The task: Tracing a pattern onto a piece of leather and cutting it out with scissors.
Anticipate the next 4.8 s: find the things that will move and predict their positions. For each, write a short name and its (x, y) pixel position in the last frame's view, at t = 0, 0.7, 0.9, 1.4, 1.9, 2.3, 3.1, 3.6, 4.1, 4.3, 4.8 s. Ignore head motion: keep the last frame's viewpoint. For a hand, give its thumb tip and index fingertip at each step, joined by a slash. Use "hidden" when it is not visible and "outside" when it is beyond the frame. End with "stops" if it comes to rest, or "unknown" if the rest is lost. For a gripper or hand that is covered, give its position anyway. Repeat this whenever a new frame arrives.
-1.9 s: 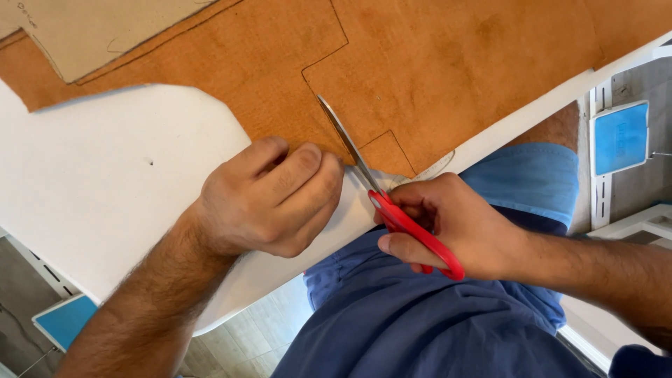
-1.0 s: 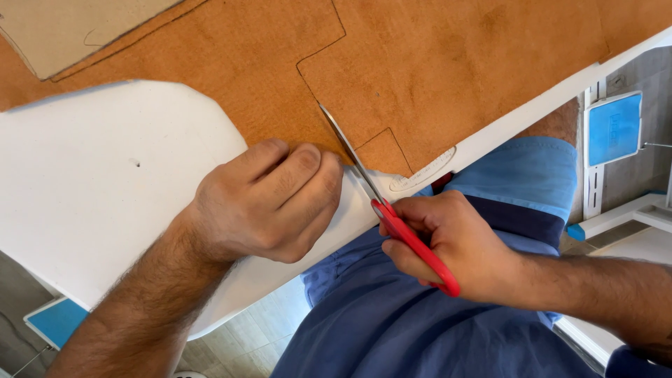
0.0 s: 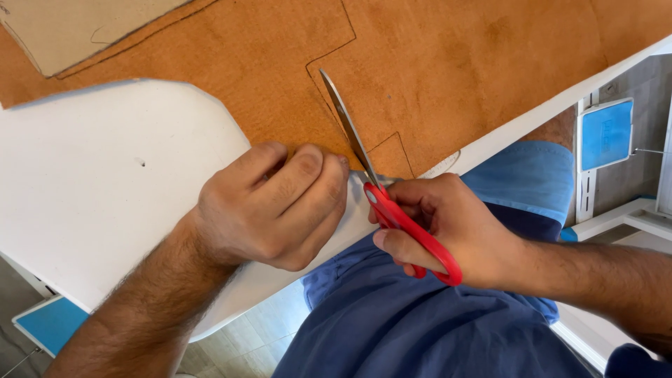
red-handled scissors: (376, 194) (379, 198) (378, 192) (377, 181) (377, 181) (371, 163) (364, 163) (349, 131) (339, 140) (334, 131) (321, 109)
left hand: (341, 176)/(332, 175) (338, 138)/(329, 162) (336, 134)/(321, 168) (337, 141)/(323, 164) (332, 137)/(327, 142) (308, 127)/(318, 124) (299, 140)/(312, 128) (293, 132)/(309, 131) (266, 107)/(287, 77) (252, 113)/(283, 87) (255, 117)/(285, 95)
right hand: (375, 239)/(384, 237) (379, 239)/(387, 238) (378, 239)/(384, 234) (373, 218)/(387, 227) (377, 223)/(384, 225) (368, 210)/(375, 213) (362, 204)/(367, 211) (367, 187)/(378, 199) (335, 187)/(356, 202) (317, 185)/(333, 203) (288, 168)/(301, 211)

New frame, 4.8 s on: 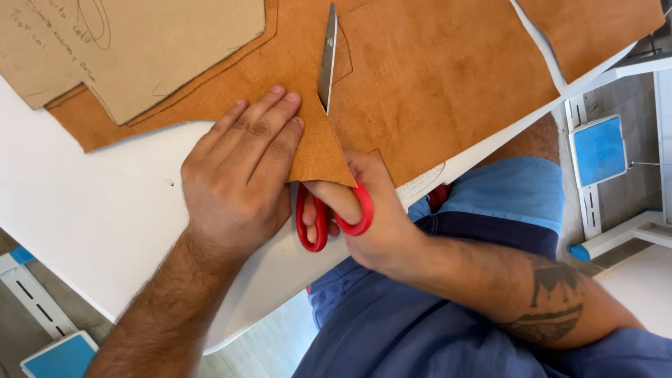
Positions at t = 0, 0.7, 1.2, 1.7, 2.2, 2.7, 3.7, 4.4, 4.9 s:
red-handled scissors: (329, 131) (332, 122) (329, 102) (332, 92) (364, 131) (543, 226) outside (583, 189) (558, 236)
small tan leather piece: (437, 77) (437, 77) (437, 77) (437, 77) (437, 77) (435, 79) (670, 90) (427, 79) (424, 130)
left hand: (278, 138)/(301, 122) (272, 140)/(298, 122) (266, 135)/(296, 120) (272, 131)/(296, 121) (239, 128)/(269, 108) (421, 173)/(410, 144) outside (476, 192)/(508, 126) (489, 243)/(481, 232)
right hand: (303, 180)/(316, 216) (302, 174)/(316, 186) (309, 134)/(318, 161) (319, 118)/(347, 148) (358, 165)/(348, 195) (534, 269)/(499, 214) outside/(647, 165) (553, 221)/(546, 194) (550, 264)/(534, 239)

